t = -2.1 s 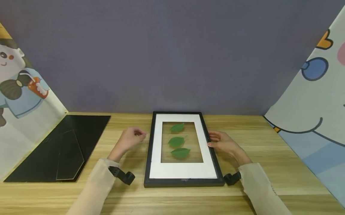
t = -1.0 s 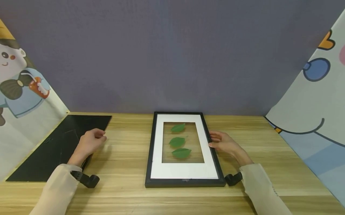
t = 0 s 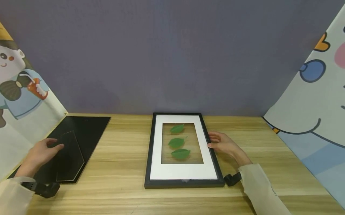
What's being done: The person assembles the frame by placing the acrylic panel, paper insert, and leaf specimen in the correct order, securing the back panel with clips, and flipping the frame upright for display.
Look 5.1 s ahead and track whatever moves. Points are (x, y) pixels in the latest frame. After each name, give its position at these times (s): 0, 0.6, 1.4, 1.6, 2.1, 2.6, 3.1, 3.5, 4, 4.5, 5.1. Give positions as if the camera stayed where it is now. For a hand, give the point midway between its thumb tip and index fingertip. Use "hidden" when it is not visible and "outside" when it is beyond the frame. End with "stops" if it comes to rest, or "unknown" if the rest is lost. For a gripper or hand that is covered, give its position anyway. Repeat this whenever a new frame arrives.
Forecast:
black back panel with stand: (66, 148) (63, 148) (64, 149) (67, 150) (75, 151) (83, 151) (90, 150) (97, 150) (103, 150) (108, 150) (113, 150)
left hand: (56, 143) (37, 154) (37, 160) (40, 159) (47, 159) (56, 158) (63, 158) (70, 158) (77, 157) (83, 157) (89, 155)

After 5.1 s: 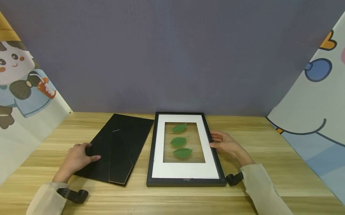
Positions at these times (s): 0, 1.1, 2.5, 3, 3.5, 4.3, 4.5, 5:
black back panel with stand: (116, 148) (126, 145) hidden hidden (124, 137) (122, 137) (120, 137) (117, 135)
left hand: (93, 152) (93, 144) unknown

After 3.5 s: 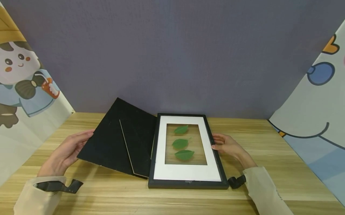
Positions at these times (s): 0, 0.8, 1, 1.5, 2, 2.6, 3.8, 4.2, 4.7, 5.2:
black back panel with stand: (126, 138) (124, 138) (122, 137) (119, 136) (124, 134) (138, 133) (169, 136) (178, 139) (184, 142) (186, 144)
left hand: (93, 133) (92, 132) (89, 132) (85, 131) (89, 131) (104, 132) (140, 136) (150, 140) (156, 144) (158, 147)

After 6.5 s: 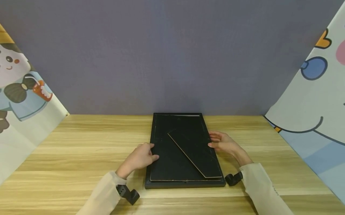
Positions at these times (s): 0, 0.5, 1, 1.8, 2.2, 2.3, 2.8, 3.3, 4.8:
left hand: (157, 151) (158, 152) (158, 157) (159, 160) (157, 164) (157, 164) (158, 164) (160, 161) (154, 166)

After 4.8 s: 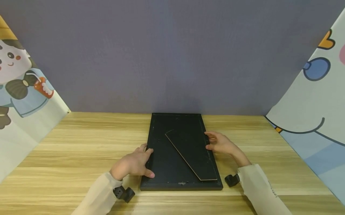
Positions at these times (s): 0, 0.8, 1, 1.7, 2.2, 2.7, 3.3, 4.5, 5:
right hand: (207, 140) (205, 130) (203, 130) (202, 130) (201, 130) (203, 129) (204, 132) stops

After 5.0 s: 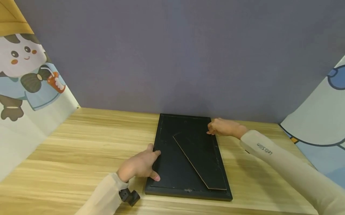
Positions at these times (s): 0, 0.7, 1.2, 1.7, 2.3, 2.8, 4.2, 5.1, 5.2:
right hand: (212, 137) (214, 135) (213, 135) (212, 135) (215, 139) (216, 151) (194, 191) (199, 190) (199, 190)

